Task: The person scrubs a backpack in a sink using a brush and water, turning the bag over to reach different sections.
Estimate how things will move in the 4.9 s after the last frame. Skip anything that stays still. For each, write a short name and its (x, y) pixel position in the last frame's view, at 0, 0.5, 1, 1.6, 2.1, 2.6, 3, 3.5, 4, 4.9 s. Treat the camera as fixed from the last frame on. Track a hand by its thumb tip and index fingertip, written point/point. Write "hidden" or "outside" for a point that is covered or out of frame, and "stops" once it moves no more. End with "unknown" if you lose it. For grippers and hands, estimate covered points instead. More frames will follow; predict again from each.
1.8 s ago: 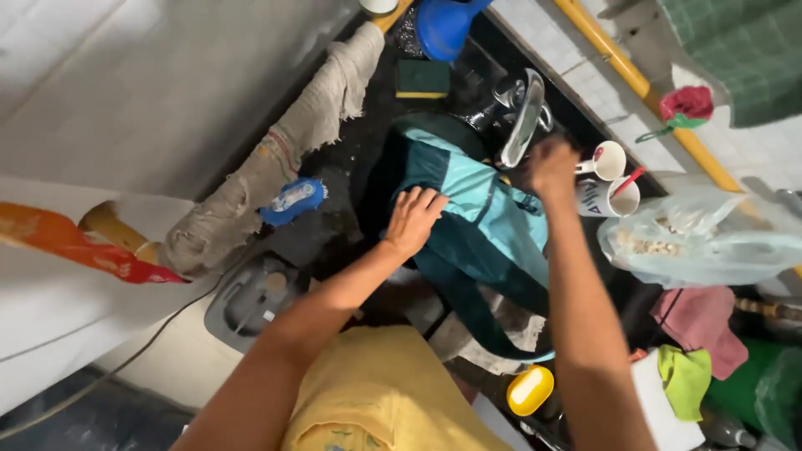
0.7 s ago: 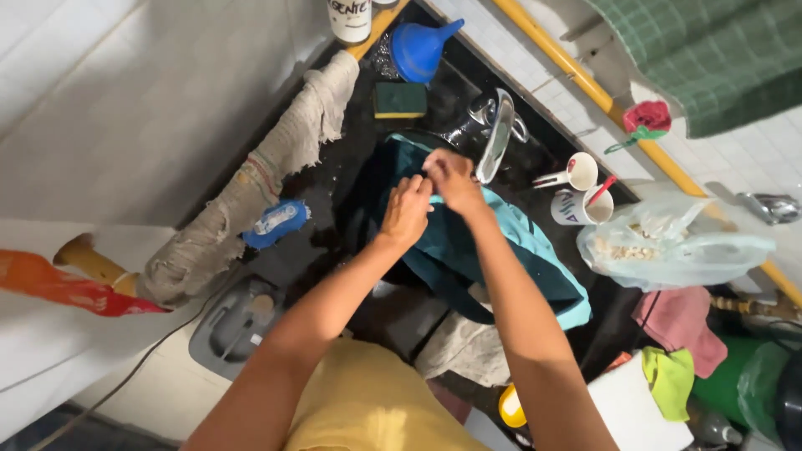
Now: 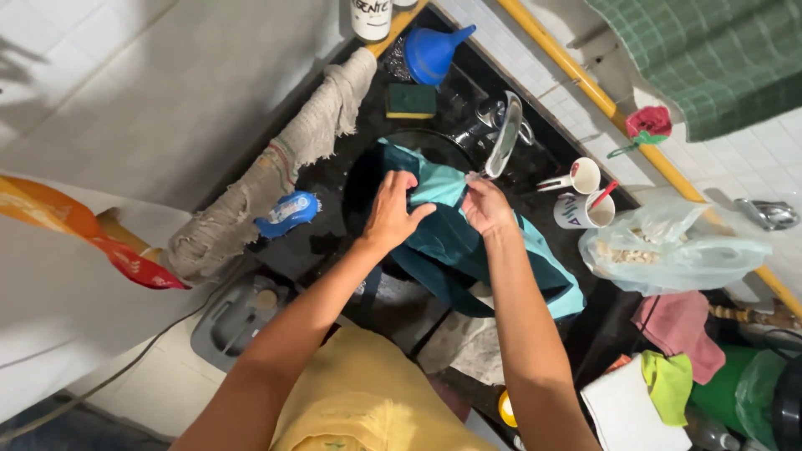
teal backpack: (461, 236) (466, 236) (470, 245) (464, 255) (463, 255) (463, 257) (462, 252) (461, 258) (461, 252) (465, 238)
left hand: (433, 207)/(414, 184) (476, 203)/(459, 186) (449, 207)/(439, 195) (413, 171)/(407, 191) (469, 182)/(447, 165) (478, 205)/(454, 192) (471, 172)/(450, 190) (464, 217)/(451, 211) (479, 188)/(464, 188) (425, 167)/(415, 181)
right hand: (462, 177)/(465, 174) (482, 183)/(480, 178) (505, 206)/(505, 205) (449, 223)/(456, 213) (493, 189)/(456, 188) (500, 196)/(482, 191) (475, 191)/(471, 184) (483, 207)/(486, 204) (503, 214)/(510, 211) (475, 184)/(474, 181)

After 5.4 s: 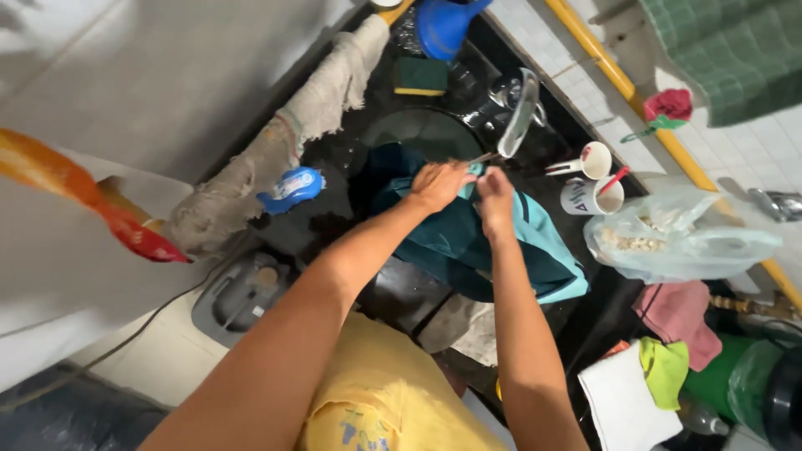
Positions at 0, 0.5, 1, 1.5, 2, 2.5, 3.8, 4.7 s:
teal backpack: (470, 229) (471, 226) (471, 219) (465, 224) (474, 223) (495, 214) (450, 238) (446, 240)
left hand: (473, 173)/(466, 172) (434, 156)/(425, 165) (463, 152)/(464, 144) (485, 173)/(495, 168) (435, 200)/(434, 182) (456, 177)/(462, 157) (404, 278)/(405, 208) (386, 250)/(399, 248)
right hand: (483, 177)/(485, 169) (481, 229)/(516, 212) (497, 216)/(515, 204) (469, 201)/(482, 177) (464, 220)/(465, 194) (571, 218)/(575, 204) (468, 267)/(483, 241) (519, 158)/(541, 102)

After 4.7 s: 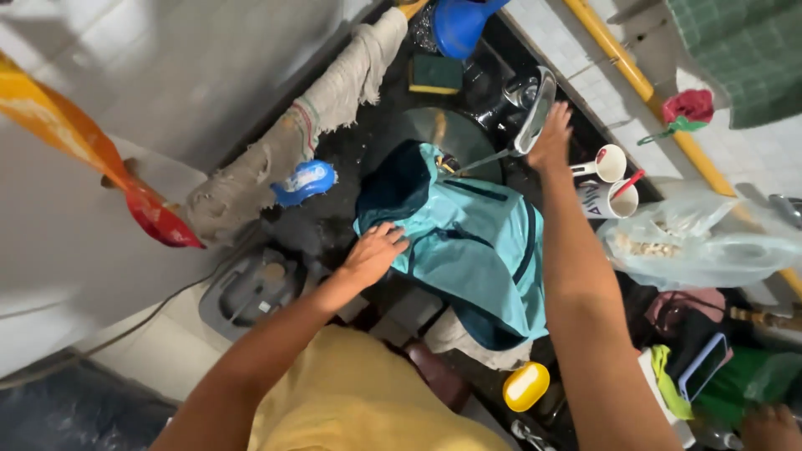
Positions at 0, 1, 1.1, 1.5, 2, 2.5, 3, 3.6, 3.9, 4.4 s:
teal backpack: (457, 238) (466, 213) (457, 204) (445, 169) (472, 192) (469, 172) (467, 163) (465, 165) (471, 179) (487, 176)
small frayed grey rag: (474, 343) (474, 343) (474, 343) (474, 343) (510, 323) (433, 291) (518, 291) (557, 231) (559, 289) (576, 335)
left hand: (397, 247)/(409, 245) (410, 142)/(401, 142) (444, 136)/(410, 153) (482, 130)/(463, 141) (484, 131)/(487, 111) (426, 122)/(427, 105) (464, 90)/(468, 72) (449, 132)/(444, 107) (484, 127)/(458, 112) (486, 136)/(495, 97)
right hand: (533, 158)/(558, 103) (510, 249)/(516, 235) (507, 226)/(514, 210) (446, 205)/(464, 188) (496, 283)/(518, 263) (376, 264)/(421, 239) (461, 283)/(480, 251) (515, 207)/(544, 188) (523, 263)/(552, 248) (521, 234)/(522, 210)

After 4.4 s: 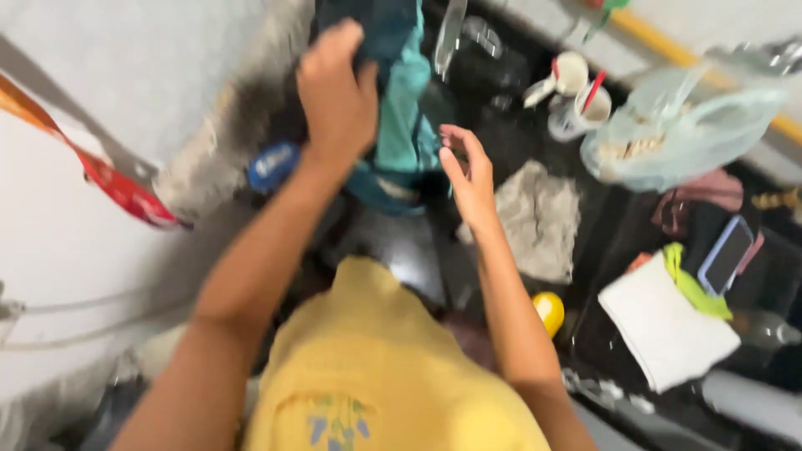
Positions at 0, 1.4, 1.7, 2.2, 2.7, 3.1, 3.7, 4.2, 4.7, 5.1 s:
teal backpack: (395, 106) (466, 179) (479, 177) (463, 181) (456, 165) (465, 171) (460, 175) (461, 177) (466, 179) (467, 180)
white soap bar: (541, 312) (541, 312) (541, 312) (520, 265) (486, 192) (428, 149) (398, 160) (391, 166) (409, 170) (422, 172)
left hand: (371, 66)/(360, 27) (475, 210)/(472, 196) (448, 195)/(446, 185) (409, 202)/(408, 196) (466, 187)/(483, 191) (438, 160)/(430, 157) (423, 171)/(421, 172) (411, 175)/(406, 177) (462, 199)/(468, 166) (443, 185)/(433, 180)
right hand: (443, 151)/(442, 131) (578, 192)/(593, 160) (591, 311)/(595, 304) (528, 330)/(552, 313) (479, 203)/(490, 191) (468, 176)/(490, 191) (518, 191)/(506, 204) (507, 221)/(498, 205) (530, 210)/(524, 226) (508, 201)/(515, 196)

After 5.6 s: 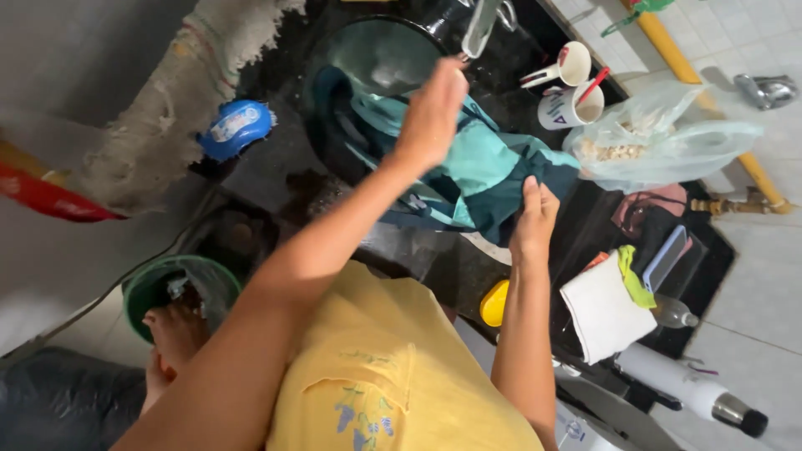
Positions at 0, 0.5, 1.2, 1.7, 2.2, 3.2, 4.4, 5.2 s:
blue scrub brush: (237, 129) (237, 129) (237, 129) (237, 129) (251, 114) (481, 169) (472, 125) (477, 204)
white soap bar: (459, 65) (503, 141) (555, 228) (517, 303) (500, 303) stops
left hand: (459, 74)/(468, 75) (469, 175)/(478, 140) (541, 245)/(578, 204) (495, 163)/(500, 137) (293, 146)/(268, 93) (491, 187)/(497, 148) (492, 141)/(493, 101) (484, 228)/(502, 187)
right hand: (532, 178)/(538, 207) (537, 180)/(522, 176) (557, 243)/(550, 222) (509, 309)/(514, 305) (525, 265)/(526, 259) (512, 210)/(506, 201) (513, 193)/(515, 199) (514, 193)/(506, 202)

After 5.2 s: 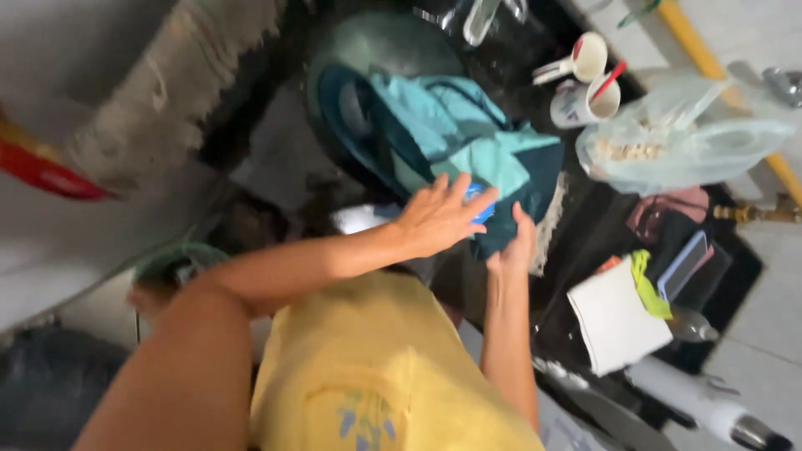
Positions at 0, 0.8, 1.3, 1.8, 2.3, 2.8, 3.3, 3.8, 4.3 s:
teal backpack: (461, 150) (458, 153) (458, 159) (463, 162) (461, 163) (461, 166) (459, 165) (459, 166) (454, 160)
blue scrub brush: (474, 204) (500, 199) (482, 148) (466, 112) (475, 179) (444, 124) (471, 136) (445, 122) (470, 151)
left hand: (482, 230)/(500, 188) (500, 231)/(525, 192) (495, 173)/(501, 130) (480, 136)/(480, 90) (463, 195)/(484, 163) (444, 146)/(445, 110) (491, 143)/(502, 135) (468, 126)/(480, 113) (478, 179)/(497, 143)
right hand: (514, 194)/(507, 204) (510, 211)/(499, 202) (509, 203)/(498, 202) (510, 221)/(501, 206) (509, 209)/(498, 206) (500, 220)/(491, 205) (481, 195)/(481, 191) (486, 178)/(490, 197) (492, 191)/(477, 185)

